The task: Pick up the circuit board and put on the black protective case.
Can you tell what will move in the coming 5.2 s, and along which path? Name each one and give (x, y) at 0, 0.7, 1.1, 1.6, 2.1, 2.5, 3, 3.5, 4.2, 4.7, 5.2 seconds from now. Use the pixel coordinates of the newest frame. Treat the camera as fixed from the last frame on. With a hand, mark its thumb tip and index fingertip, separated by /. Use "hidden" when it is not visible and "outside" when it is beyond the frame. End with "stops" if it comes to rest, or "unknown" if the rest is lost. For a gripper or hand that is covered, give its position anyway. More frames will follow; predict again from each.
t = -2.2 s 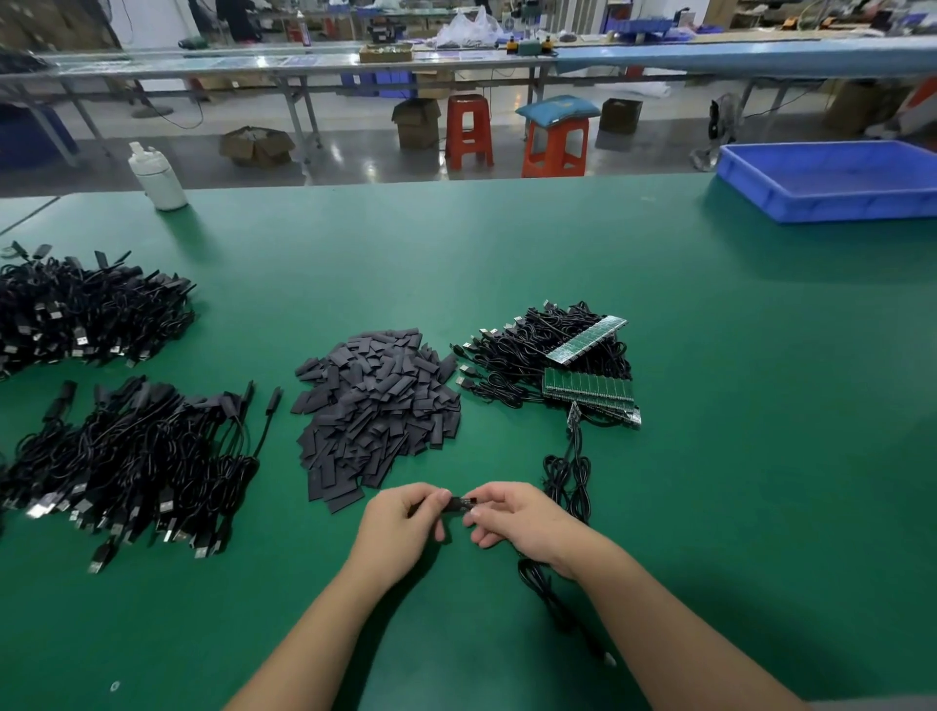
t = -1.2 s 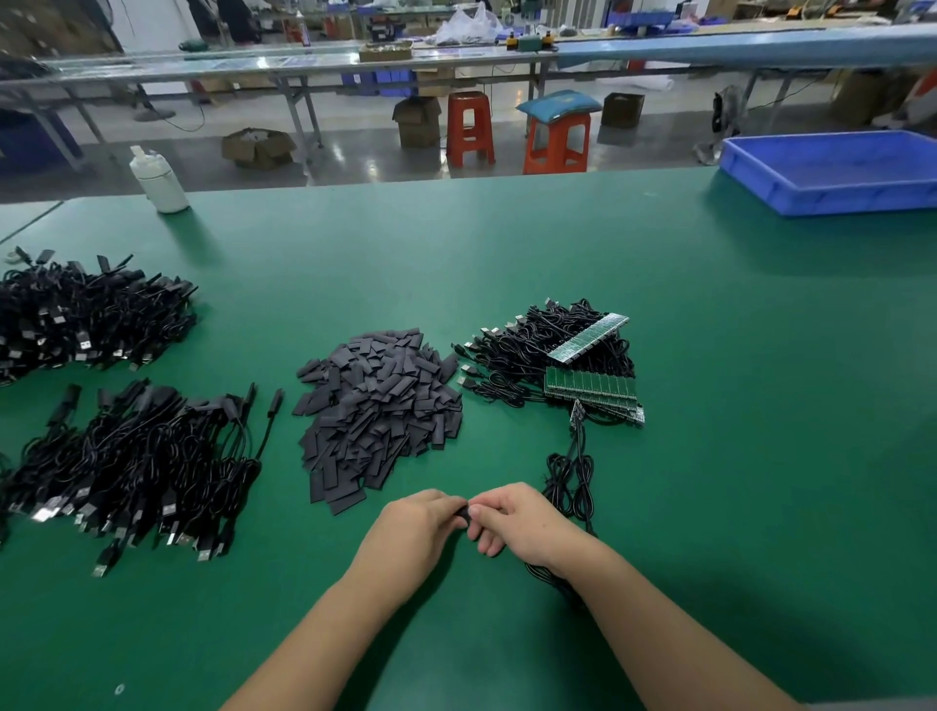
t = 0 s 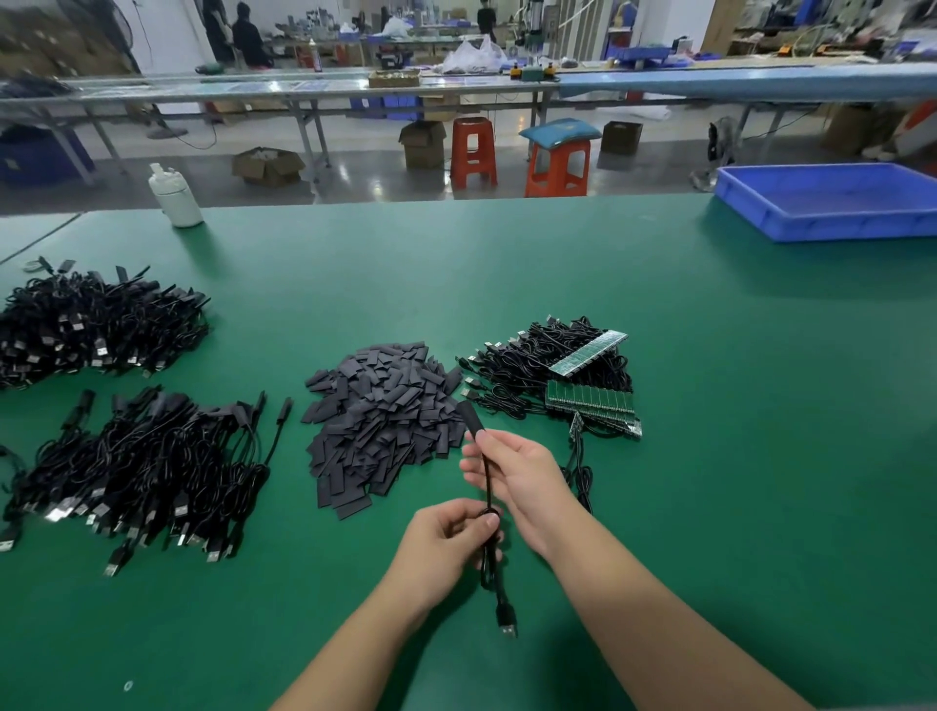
black USB cable with circuit board: (489, 550) (451, 546) (420, 528) (216, 489) hidden hidden hidden hidden hidden hidden hidden
black USB cable with circuit board: (568, 478) (568, 478) (568, 478) (568, 478) (531, 521) (529, 512) (512, 467) (509, 464) (522, 442) (540, 465) (562, 487)
black USB cable with circuit board: (577, 484) (577, 484) (577, 484) (577, 484) (550, 524) (543, 508) (522, 467) (520, 465) (556, 442) (602, 451) (592, 490)
black USB cable with circuit board: (586, 484) (586, 484) (586, 484) (586, 484) (565, 510) (555, 509) (528, 467) (525, 464) (564, 437) (615, 456) (595, 494)
black protective case: (470, 418) (507, 425) (484, 421) hidden hidden hidden hidden hidden hidden hidden hidden
left hand: (494, 521)/(503, 523) (471, 519)/(478, 522) (445, 495)/(449, 499) (234, 458)/(220, 453) (486, 446)/(485, 440) (520, 439)/(513, 432) (515, 401)/(509, 415) (513, 398)/(512, 409) (514, 402)/(512, 411) (533, 416)/(525, 418) (534, 424)/(522, 426)
right hand: (476, 438)/(464, 438) (503, 429)/(500, 408) (512, 418)/(512, 396) (588, 437)/(609, 421) (534, 451)/(545, 437) (524, 428)/(530, 426) (519, 393)/(520, 401) (525, 391)/(521, 394) (566, 370)/(565, 382) (583, 359)/(583, 367) (549, 383)/(539, 388)

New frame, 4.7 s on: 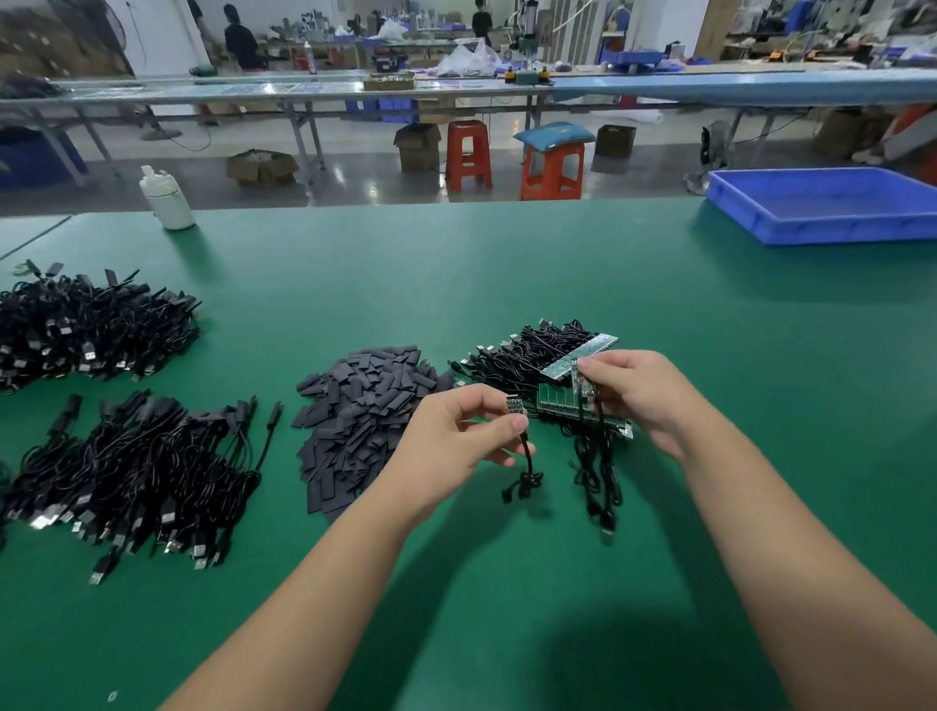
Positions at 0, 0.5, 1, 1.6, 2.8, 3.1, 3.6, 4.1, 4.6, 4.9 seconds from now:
black USB cable with circuit board: (524, 472) (551, 493) (551, 522) (542, 562) (551, 568) (553, 570) (554, 572) (555, 572) (552, 578) (537, 540)
black USB cable with circuit board: (587, 457) (579, 497) (570, 478) stops
black USB cable with circuit board: (605, 460) (585, 498) (581, 492) (575, 484) stops
black protective case: hidden hidden hidden hidden (376, 436) (403, 439) (448, 505) stops
left hand: (522, 421)/(514, 423) (523, 429)/(512, 431) (467, 450)/(465, 460) (378, 446)/(362, 434) (379, 439)/(379, 438) (392, 442)/(404, 433) (450, 507)/(456, 491) (448, 510)/(456, 497) (448, 514)/(457, 511) (450, 516)/(461, 503)
right hand: (573, 363)/(573, 371) (540, 387)/(530, 392) (485, 465)/(478, 467) (482, 503)/(476, 494) (488, 505)/(482, 499) (487, 506)/(481, 499) (485, 510)/(479, 507) (487, 511)/(481, 506) (482, 513)/(474, 507) (487, 506)/(473, 500)

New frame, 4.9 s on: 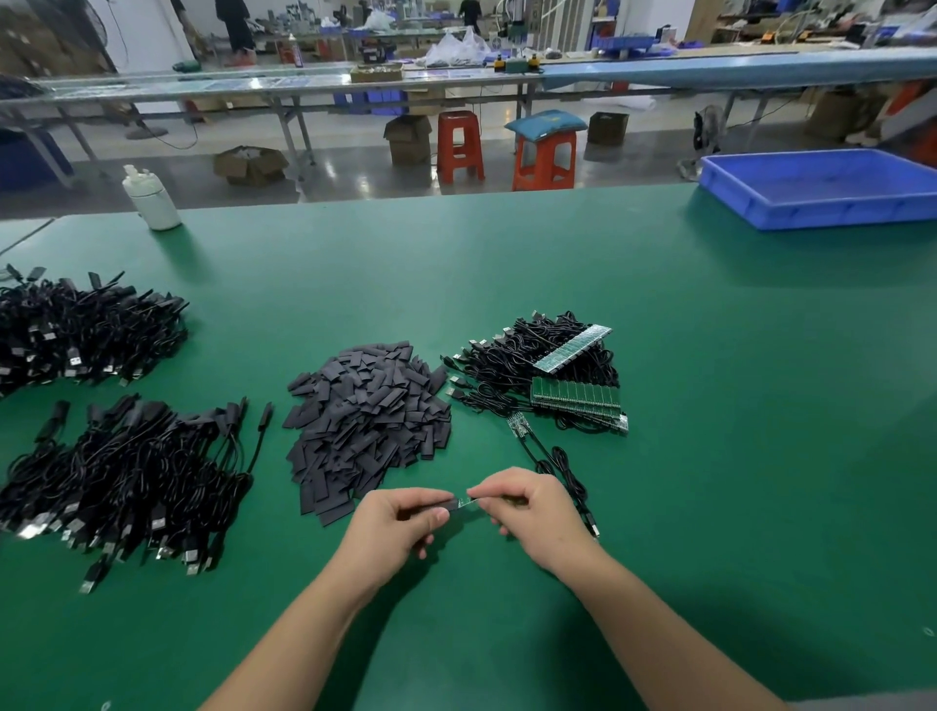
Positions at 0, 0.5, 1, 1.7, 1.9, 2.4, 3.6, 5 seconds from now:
black USB cable with circuit board: (527, 540) (525, 540) (524, 542) (523, 544) (524, 545) (527, 546) (528, 546) (473, 502)
black protective case: (448, 504) (453, 502) (456, 507) (459, 510) (463, 512) (471, 506) (477, 504) (493, 420)
left hand: (444, 514)/(455, 501) (454, 511)/(460, 497) (454, 514)/(463, 500) (454, 515)/(462, 502) (461, 518)/(467, 509) (474, 508)/(478, 486) (475, 514)/(486, 496) (488, 515)/(487, 517)
right hand: (481, 502)/(467, 497) (485, 500)/(469, 492) (485, 513)/(473, 505) (474, 511)/(466, 503) (479, 514)/(470, 506) (489, 502)/(478, 510) (491, 495)/(474, 505) (487, 436)/(486, 431)

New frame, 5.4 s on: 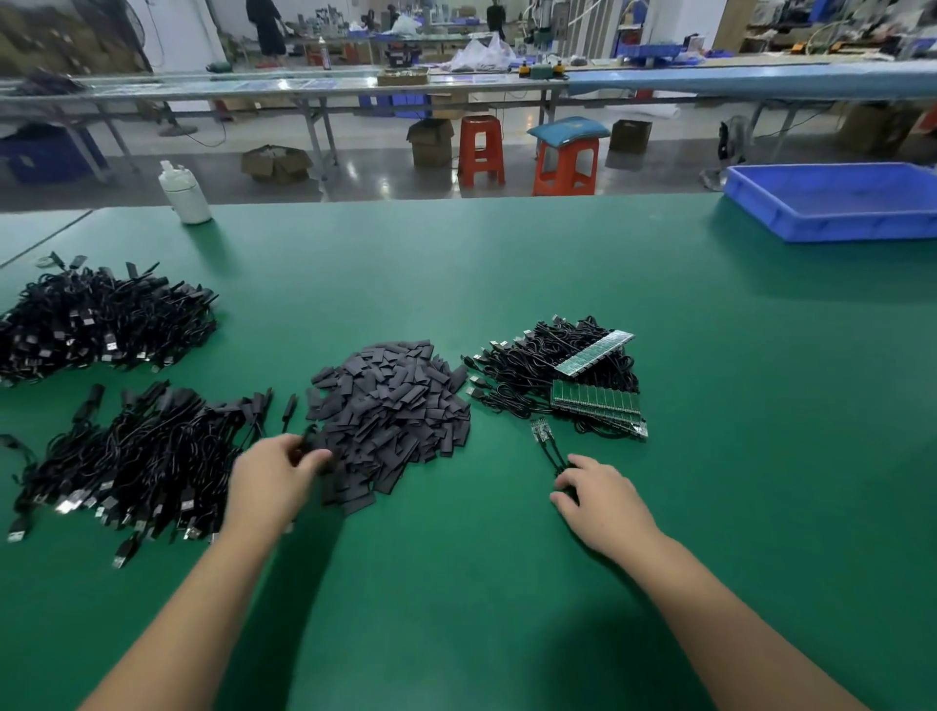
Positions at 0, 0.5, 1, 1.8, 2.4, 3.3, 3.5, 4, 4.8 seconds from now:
black USB cable with circuit board: (567, 485) (559, 514) (557, 513) (531, 485) (532, 490) (536, 497) (534, 496) (578, 532) (573, 556)
black USB cable with circuit board: (578, 488) (571, 515) (571, 526) (544, 493) (545, 498) (547, 504) (554, 490) (563, 487) (543, 468)
left hand: (328, 450)/(306, 447) (293, 465)/(293, 456) (435, 425)/(442, 421) (515, 402)/(518, 409) (522, 409)/(525, 415) (525, 413)/(528, 421) (510, 406)/(514, 411) (560, 457)/(559, 456) (408, 434)/(399, 421)
right hand: (551, 491)/(553, 488) (521, 488)/(539, 451) (512, 446)/(519, 448) (520, 417)/(517, 413) (524, 420)/(523, 417) (531, 423)/(528, 424) (555, 415)/(558, 413) (545, 406)/(544, 405) (509, 486)/(495, 504)

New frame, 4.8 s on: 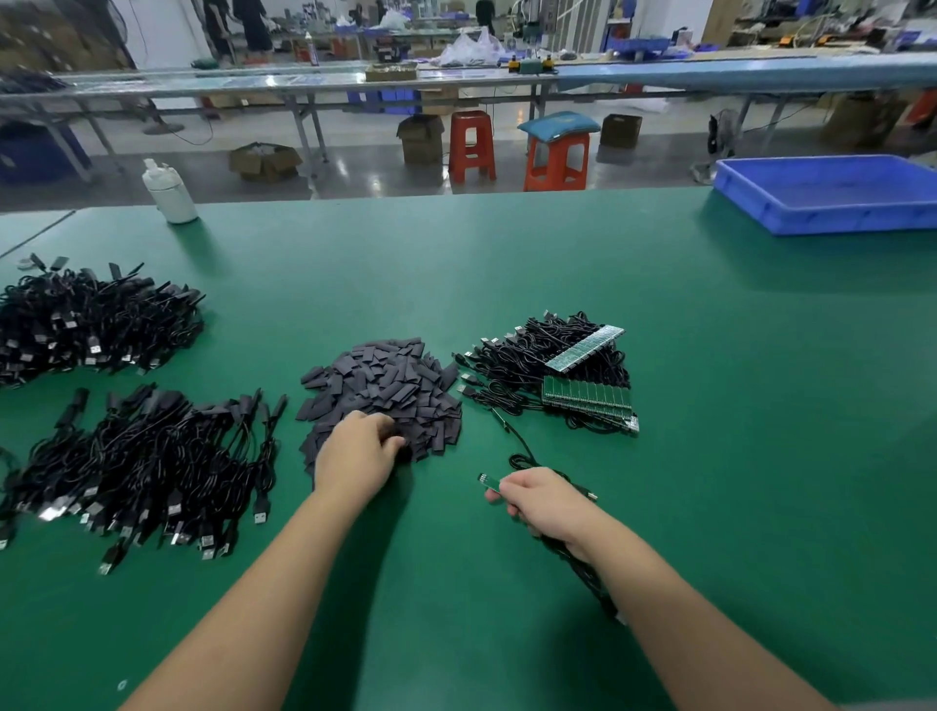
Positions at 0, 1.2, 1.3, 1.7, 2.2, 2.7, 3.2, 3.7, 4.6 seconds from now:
black USB cable with circuit board: (565, 553) (572, 564) stops
black protective case: (392, 435) (469, 490) (470, 489) (467, 491) (466, 491) (469, 496) (471, 500) (473, 501) (484, 508)
left hand: (399, 433)/(389, 421) (453, 491)/(467, 481) (452, 491)/(467, 480) (466, 496)/(474, 475) (461, 493)/(470, 481) (464, 499)/(475, 488) (461, 496)/(477, 481) (469, 495)/(478, 487) (484, 506)/(494, 490)
right hand: (501, 483)/(487, 502) (499, 492)/(489, 515) (498, 492)/(489, 516) (497, 494)/(489, 518) (501, 492)/(491, 515) (495, 497)/(487, 522) (494, 504)/(485, 525) (493, 505)/(485, 527) (492, 505)/(480, 498)

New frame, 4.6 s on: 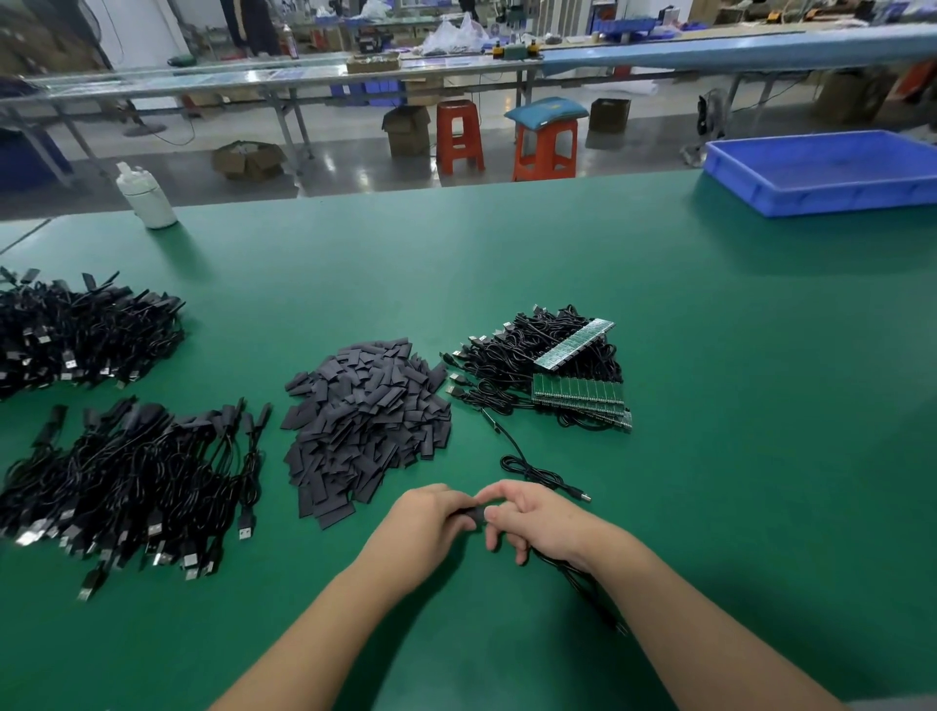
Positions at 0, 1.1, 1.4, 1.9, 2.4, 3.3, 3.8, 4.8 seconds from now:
black USB cable with circuit board: (571, 573) (567, 569) (569, 570) (571, 573) (568, 572) (563, 569) (566, 572) (450, 492)
left hand: (474, 512)/(484, 495) (474, 506)/(476, 495) (472, 510)/(475, 506) (477, 514)/(485, 509) (467, 518)/(477, 508) (463, 541)/(475, 518) (474, 513)/(480, 504) (460, 499)/(465, 501)
right hand: (483, 511)/(471, 503) (482, 506)/(477, 527) (481, 511)/(472, 529) (482, 513)/(479, 537) (484, 519)/(473, 521) (480, 510)/(477, 534) (481, 516)/(477, 536) (481, 428)/(464, 436)

